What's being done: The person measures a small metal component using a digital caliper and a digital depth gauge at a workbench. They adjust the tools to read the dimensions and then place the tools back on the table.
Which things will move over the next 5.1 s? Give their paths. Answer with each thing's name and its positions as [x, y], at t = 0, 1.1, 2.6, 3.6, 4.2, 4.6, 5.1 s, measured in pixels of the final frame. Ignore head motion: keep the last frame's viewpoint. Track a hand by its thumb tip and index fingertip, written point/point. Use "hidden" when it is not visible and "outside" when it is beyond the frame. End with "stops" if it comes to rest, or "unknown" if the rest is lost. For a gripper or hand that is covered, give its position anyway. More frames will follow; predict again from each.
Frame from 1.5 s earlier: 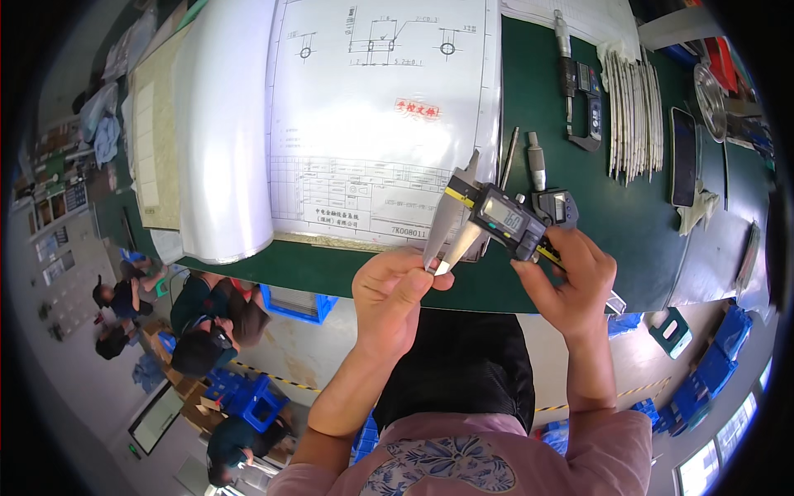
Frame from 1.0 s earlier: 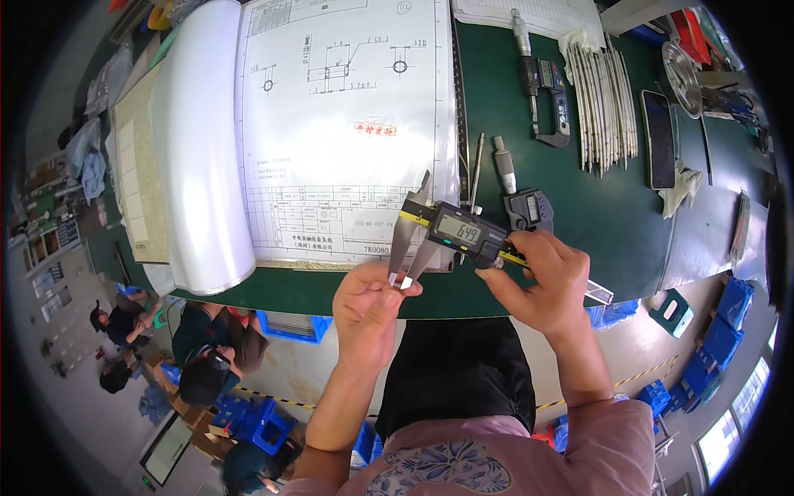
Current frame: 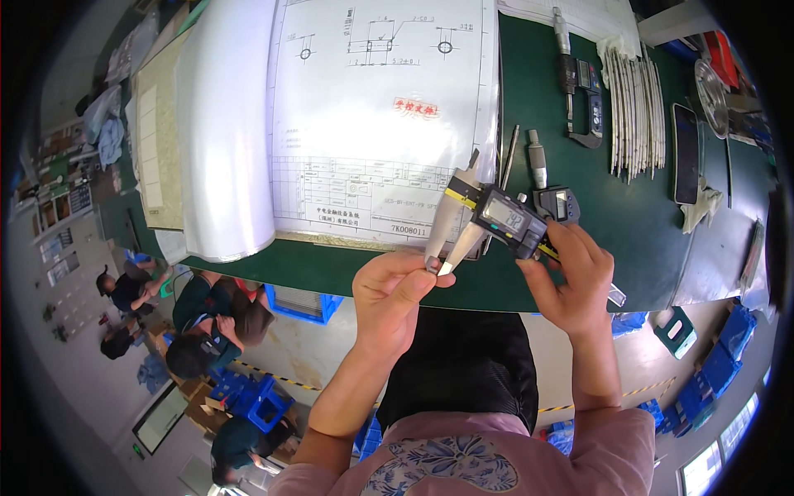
digital caliper: [521, 229] [502, 226] [476, 167] [494, 214] [500, 213] [504, 213] [506, 218]
small metal component: [434, 264] [420, 263] [383, 209] [394, 249] [409, 256] [414, 251] [413, 260]
left hand: [423, 279]/[427, 261] [413, 280]/[413, 261] [369, 231]/[377, 205] [381, 252]/[387, 238] [388, 258]/[394, 242] [394, 259]/[401, 244] [396, 265]/[401, 255]
right hand: [523, 257]/[546, 230] [502, 255]/[533, 234] [485, 205]/[512, 175] [496, 246]/[516, 216] unknown

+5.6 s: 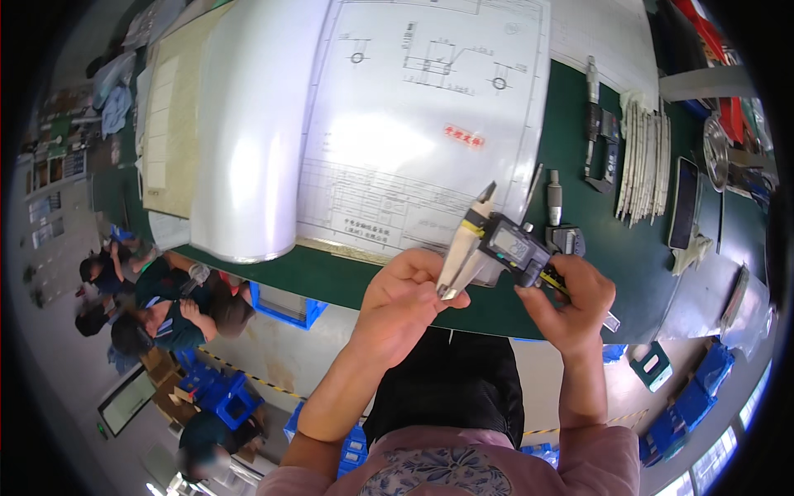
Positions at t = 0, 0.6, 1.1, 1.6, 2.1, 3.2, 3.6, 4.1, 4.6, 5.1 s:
digital caliper: [525, 258] [528, 265] [557, 258] [543, 277] [530, 289] [558, 225] [589, 102] [594, 26] [587, 43] [581, 33]
small metal component: [445, 293] [451, 300] [464, 308] [477, 316] [456, 350] hidden hidden hidden hidden hidden
left hand: [427, 289]/[442, 273] [435, 293]/[455, 288] [464, 305]/[473, 291] [460, 320]/[459, 309] [440, 352]/[439, 344] [413, 320]/[420, 320] [375, 333]/[374, 333] [360, 329]/[366, 327] [369, 338]/[373, 338] [383, 337]/[383, 335]
right hand: [519, 287]/[551, 268] [522, 289]/[553, 273] [554, 289]/[575, 257] [538, 307]/[561, 284] [526, 322]/[550, 297] [570, 246]/[579, 238] [636, 60]/[634, 76] [605, 17]/[609, 23] [588, 37]/[599, 40] [600, 98]/[601, 87]

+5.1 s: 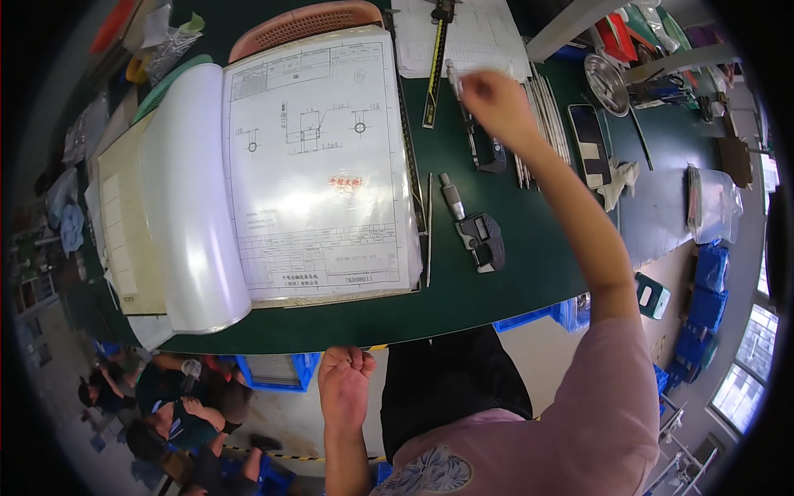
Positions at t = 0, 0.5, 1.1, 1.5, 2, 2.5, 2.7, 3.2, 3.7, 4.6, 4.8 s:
digital micrometer depth gauge with silver thimble: [471, 231] [472, 230] [486, 248] [488, 256] [463, 296] [433, 321] [427, 320] [424, 326] [430, 331] [422, 322] [426, 319]
left hand: [344, 365]/[344, 364] [371, 350]/[373, 347] [374, 352]/[374, 349] [377, 350]/[378, 348] [385, 342]/[387, 337] [390, 356]/[389, 351] [390, 354]/[389, 348] [387, 360]/[387, 358] [395, 362]/[396, 362] stops
right hand: [466, 97]/[467, 86] [500, 245]/[494, 213] [513, 268]/[501, 242] [489, 262]/[498, 250] [501, 268]/[459, 264] [481, 258]/[413, 312] [462, 256]/[411, 314] [457, 259]/[408, 320] [468, 266]/[413, 325] [433, 294]/[400, 315] [442, 271]/[404, 313]

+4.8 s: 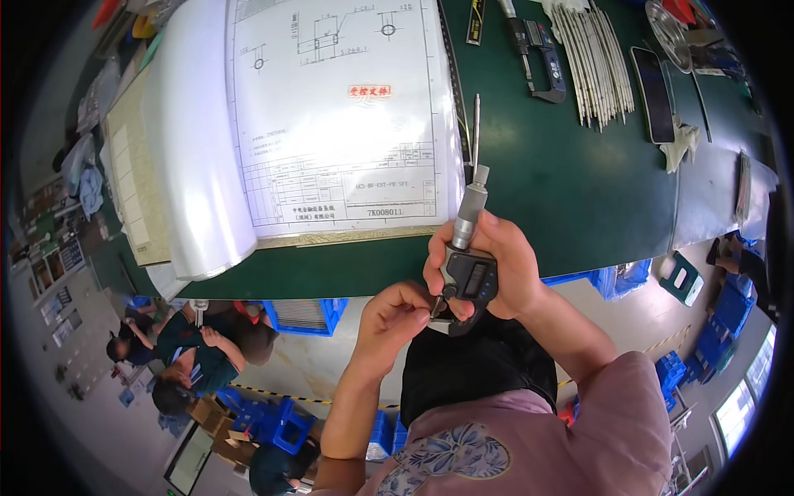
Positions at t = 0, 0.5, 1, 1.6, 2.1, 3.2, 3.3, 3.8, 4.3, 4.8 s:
digital micrometer depth gauge with silver thimble: [466, 267] [470, 269] [480, 268] [467, 271] [455, 279] [496, 277] [516, 274] [548, 263] [523, 261] [538, 262]
small metal component: [433, 314] [433, 316] [434, 316] [441, 311] [435, 298] [444, 314] [445, 311] [448, 307] [450, 310] [453, 312]
left hand: [426, 314]/[424, 313] [428, 316]/[423, 314] [428, 315]/[426, 314] [432, 310]/[430, 307] [426, 304]/[425, 292] [437, 319]/[439, 301] [437, 317]/[438, 301] [443, 309]/[441, 304] stops
right hand: [490, 207]/[439, 257] [498, 195]/[437, 258] [500, 200]/[442, 258] [517, 204]/[450, 254] [527, 193]/[461, 251] [514, 206]/[458, 262] [518, 204]/[462, 258] [535, 204]/[473, 252] [524, 204]/[467, 246] [532, 200]/[470, 250]

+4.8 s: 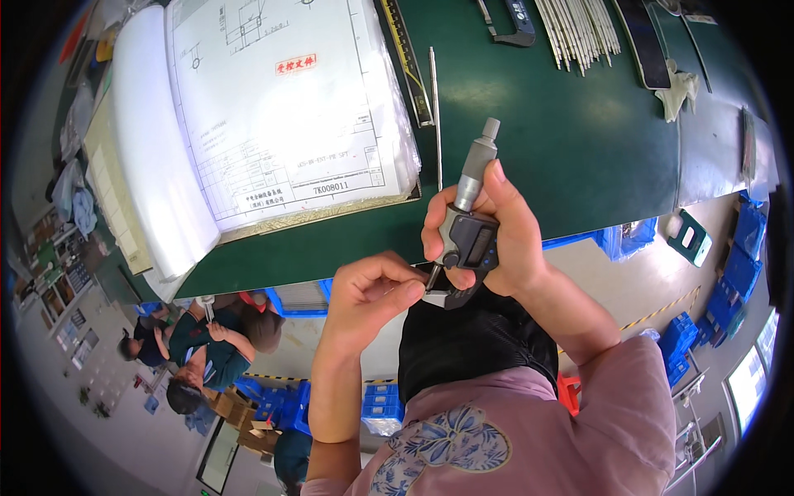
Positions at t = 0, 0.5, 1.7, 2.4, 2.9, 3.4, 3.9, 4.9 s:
digital micrometer depth gauge with silver thimble: [466, 232] [464, 213] [510, 181] [510, 136] [503, 114] [565, 129] stops
small metal component: [427, 288] [405, 266] hidden hidden hidden hidden hidden hidden
left hand: [419, 288]/[417, 285] [396, 267]/[404, 262] [395, 252]/[393, 252] [381, 239]/[375, 235] [368, 218]/[365, 215] [346, 228]/[345, 224] [391, 234]/[390, 227] [499, 279]/[499, 273]
right hand: [501, 156]/[434, 218] [508, 154]/[438, 200] [579, 140]/[509, 149] [496, 143]/[507, 139] [479, 126]/[494, 105] [543, 155]/[562, 117] [537, 359]/[532, 357] [451, 386]/[449, 383]

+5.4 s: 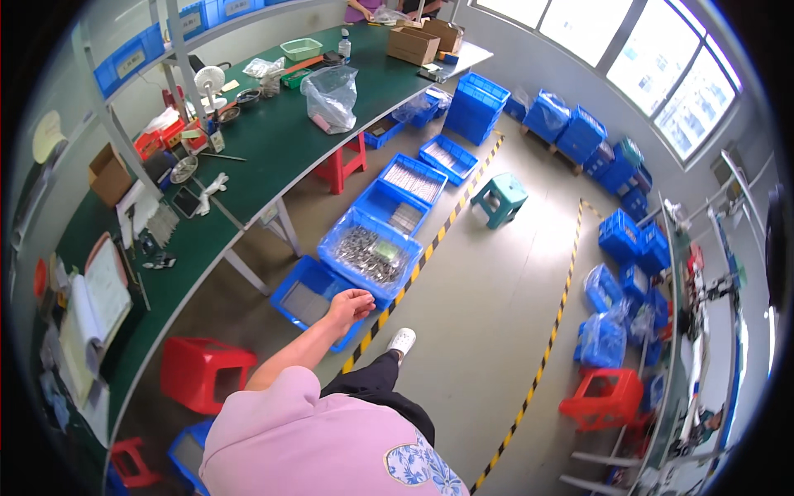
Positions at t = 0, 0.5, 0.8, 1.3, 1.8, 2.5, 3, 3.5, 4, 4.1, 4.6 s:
small metal component: hidden [528, 165] [534, 147] [537, 104] [526, 89] [487, 61] [471, 59] hidden hidden hidden hidden
left hand: [371, 297]/[370, 294] [521, 162]/[523, 162] [530, 146]/[529, 143] [535, 104]/[535, 103] [524, 87]/[524, 88] [486, 64]/[484, 59] [469, 58]/[467, 58] [360, 116]/[351, 119] stops
right hand: [441, 433]/[439, 433] [505, 387]/[502, 389] [540, 303]/[537, 303] [556, 231]/[554, 234] [529, 88]/[528, 92] [488, 59]/[487, 63] [471, 56]/[472, 60] [442, 69]/[443, 71] [349, 53]/[353, 53] [333, 48]/[337, 47] [344, 64]/[346, 65]

